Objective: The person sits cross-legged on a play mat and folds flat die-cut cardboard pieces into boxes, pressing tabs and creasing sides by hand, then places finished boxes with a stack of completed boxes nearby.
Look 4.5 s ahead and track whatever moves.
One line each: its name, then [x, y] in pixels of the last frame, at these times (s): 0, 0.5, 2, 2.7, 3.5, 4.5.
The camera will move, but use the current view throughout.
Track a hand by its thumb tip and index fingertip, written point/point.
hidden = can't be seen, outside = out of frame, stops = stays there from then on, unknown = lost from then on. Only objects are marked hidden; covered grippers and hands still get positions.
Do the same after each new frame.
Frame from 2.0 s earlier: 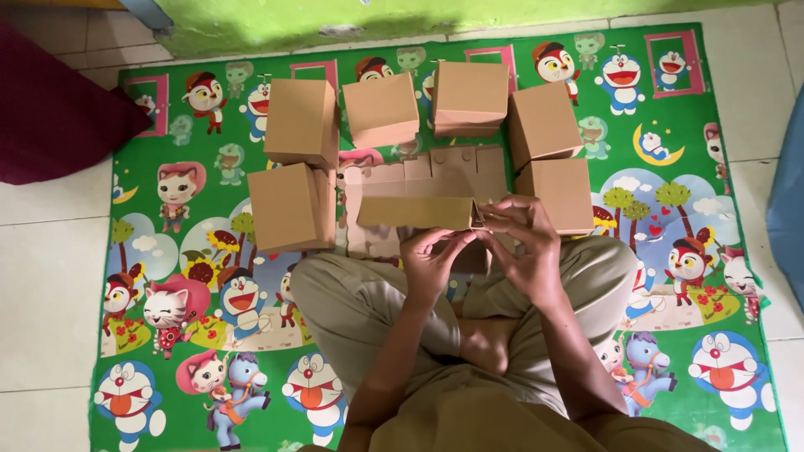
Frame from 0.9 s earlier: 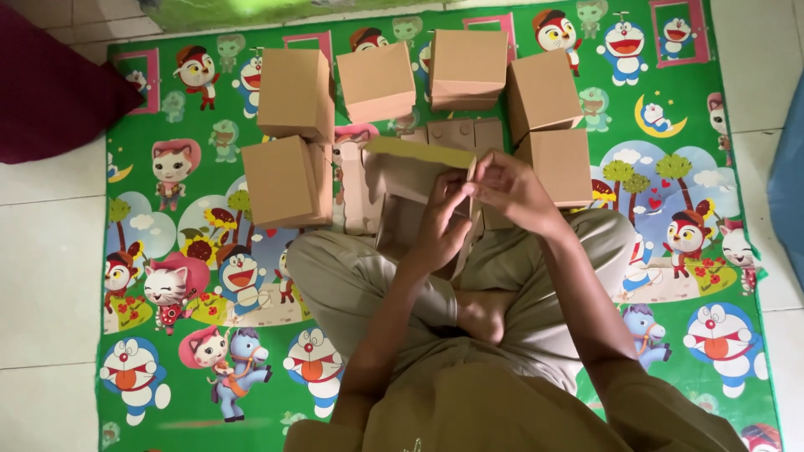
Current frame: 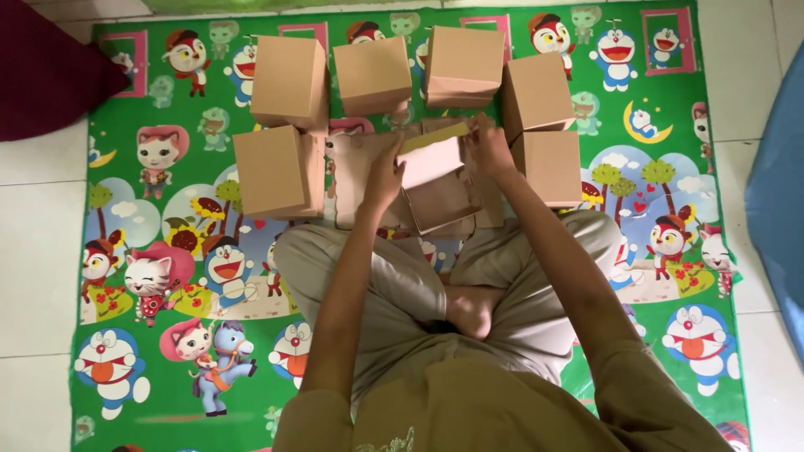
brown cardboard box: [438, 176] [439, 188] [434, 193] [436, 140] [374, 50] [374, 50]
die-cut cardboard box blank: [364, 169] [364, 169] [364, 169] [364, 169] [364, 169] [430, 189]
left hand: [404, 165]/[401, 133] [398, 191]/[405, 148] [422, 233]/[420, 204] [400, 211]/[403, 202] [413, 212]/[415, 203] [368, 216]/[338, 204]
right hand: [466, 139]/[472, 126] [474, 173]/[480, 158] [462, 202]/[464, 190] [481, 147]/[482, 147] [444, 77]/[448, 86] [490, 219]/[495, 207]

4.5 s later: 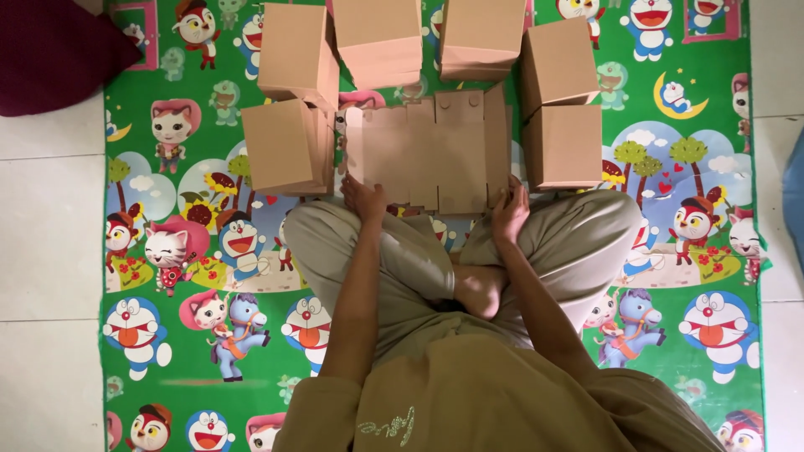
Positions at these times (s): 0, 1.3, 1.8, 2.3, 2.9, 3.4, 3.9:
die-cut cardboard box blank: [430, 157] [437, 125] [441, 97] [406, 97] [382, 109] [370, 74] [378, 106]
left hand: [377, 185]/[347, 173] [385, 189]/[379, 175] [377, 173]/[382, 135] [378, 171]/[370, 150] [373, 157]/[379, 151] [379, 168]/[384, 162] [382, 174]/[388, 168]
right hand: [501, 187]/[507, 175] [463, 176]/[463, 123] [470, 180]/[467, 119] [454, 166]/[486, 137] [403, 160]/[409, 132] [407, 195]/[406, 169] [402, 147]/[399, 118]

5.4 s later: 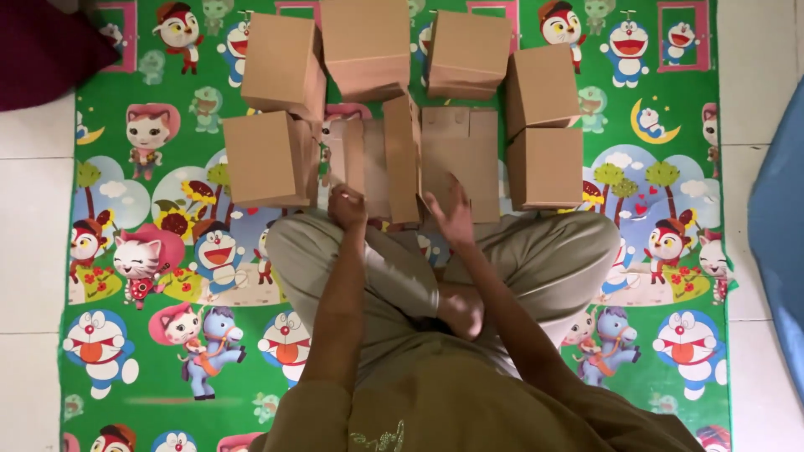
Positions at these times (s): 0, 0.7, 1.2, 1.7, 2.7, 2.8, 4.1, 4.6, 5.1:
die-cut cardboard box blank: [392, 163] [407, 171] [417, 163] [432, 171] [433, 178] [434, 179] [409, 176] [404, 179] [411, 187]
left hand: [358, 190]/[347, 185] [358, 188]/[350, 189] [373, 183]/[364, 173] [434, 199]/[430, 176] [431, 224]/[409, 194] [431, 228]/[410, 196] [415, 222]/[399, 213] [430, 222]/[421, 207] [427, 238]/[428, 210]
right hand: [424, 198]/[448, 174] [437, 211]/[450, 175] [438, 207]/[449, 168] [446, 210]/[460, 176] [453, 210]/[431, 190] [454, 214]/[432, 192] [476, 234]/[464, 220] [470, 224]/[466, 222] [439, 224]/[448, 224]

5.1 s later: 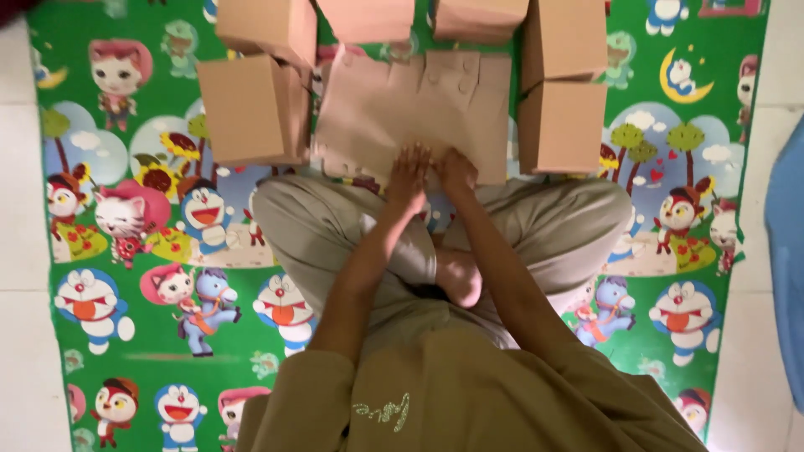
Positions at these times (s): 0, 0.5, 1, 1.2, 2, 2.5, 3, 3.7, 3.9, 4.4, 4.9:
die-cut cardboard box blank: [412, 119] [410, 123] [430, 107] [433, 107] [436, 103] [432, 114] [433, 114] [430, 109] [428, 104] [436, 101] [426, 110]
left hand: [427, 179]/[431, 148] [419, 203]/[416, 153] [389, 133]/[402, 125] [375, 147]/[389, 143] [379, 152]/[393, 138] [378, 137]/[372, 119] [368, 134]/[369, 116] [416, 136]/[377, 108] [406, 153]/[380, 123] [462, 126]/[457, 103] [453, 112]/[462, 70]
right hand: [441, 163]/[450, 162] [434, 172]/[449, 167] [403, 172]/[401, 146] [412, 161]/[419, 150] [433, 146]/[441, 137] [435, 147]/[440, 142] [431, 148]/[436, 142] [426, 141]/[431, 139] [462, 136]/[465, 109] [486, 105]/[486, 94] [489, 100]/[493, 66]

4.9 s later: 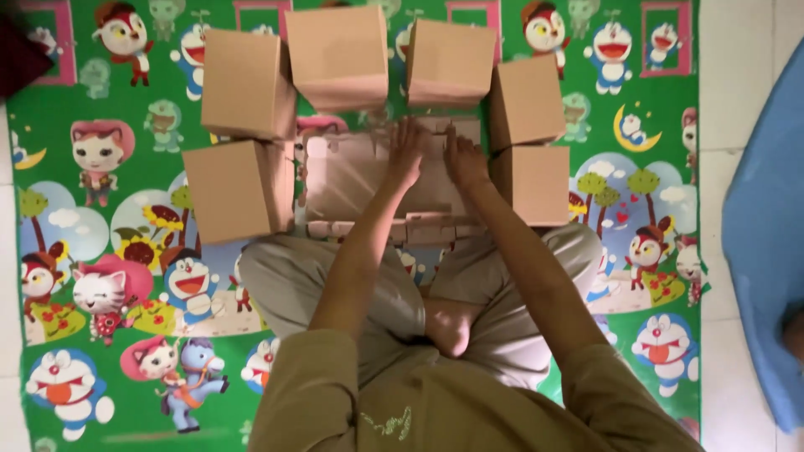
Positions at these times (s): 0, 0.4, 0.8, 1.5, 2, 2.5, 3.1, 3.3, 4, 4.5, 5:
die-cut cardboard box blank: [392, 172] [388, 165] [396, 169] [395, 171] [398, 179] [393, 184] [391, 183] [395, 180] [402, 196] [417, 205] [393, 273]
left hand: [418, 172]/[422, 133] [415, 194]/[422, 167] [403, 163]/[397, 136] [403, 196]/[392, 164] [386, 168]/[384, 162] [361, 176]/[352, 161] [385, 193]/[367, 158] [384, 166]/[357, 142] [497, 210]/[497, 211] [431, 255]/[421, 242] [448, 276]/[439, 270]
right hand: [451, 159]/[451, 129] [455, 189]/[428, 157] [444, 209]/[420, 168] [445, 204]/[414, 163] [428, 202]/[425, 151] [449, 210]/[405, 166] [444, 210]/[399, 164] [420, 201]/[410, 177] [455, 258]/[465, 258] [477, 259]/[487, 253] [457, 264]/[455, 258]

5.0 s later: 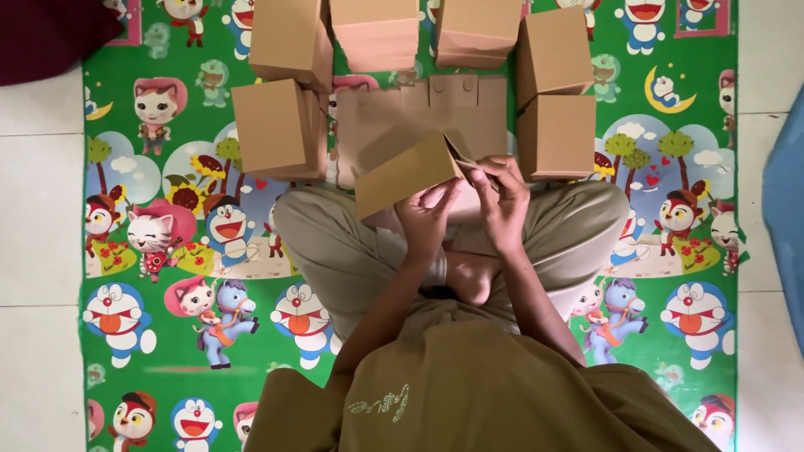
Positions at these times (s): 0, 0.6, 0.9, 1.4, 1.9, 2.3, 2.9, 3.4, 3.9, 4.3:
die-cut cardboard box blank: [412, 180] [400, 187] [398, 181] [384, 167] [450, 120] [407, 121] [395, 140] [394, 147] [403, 143] [406, 144]
left hand: [463, 183]/[455, 179] [451, 203]/[443, 199] [452, 199]/[444, 202] [433, 192]/[430, 188] [488, 182]/[476, 173] [457, 198]/[456, 199] [457, 193]/[449, 189] [450, 203]/[449, 197] stops
right hand: [472, 173]/[470, 167] [471, 185]/[468, 183] [468, 187]/[464, 183] [448, 191]/[445, 185] [456, 182]/[464, 175] [466, 195]/[468, 184] [448, 172]/[446, 156] [460, 173]/[459, 172] [473, 183]/[475, 180] [456, 195]/[459, 195]

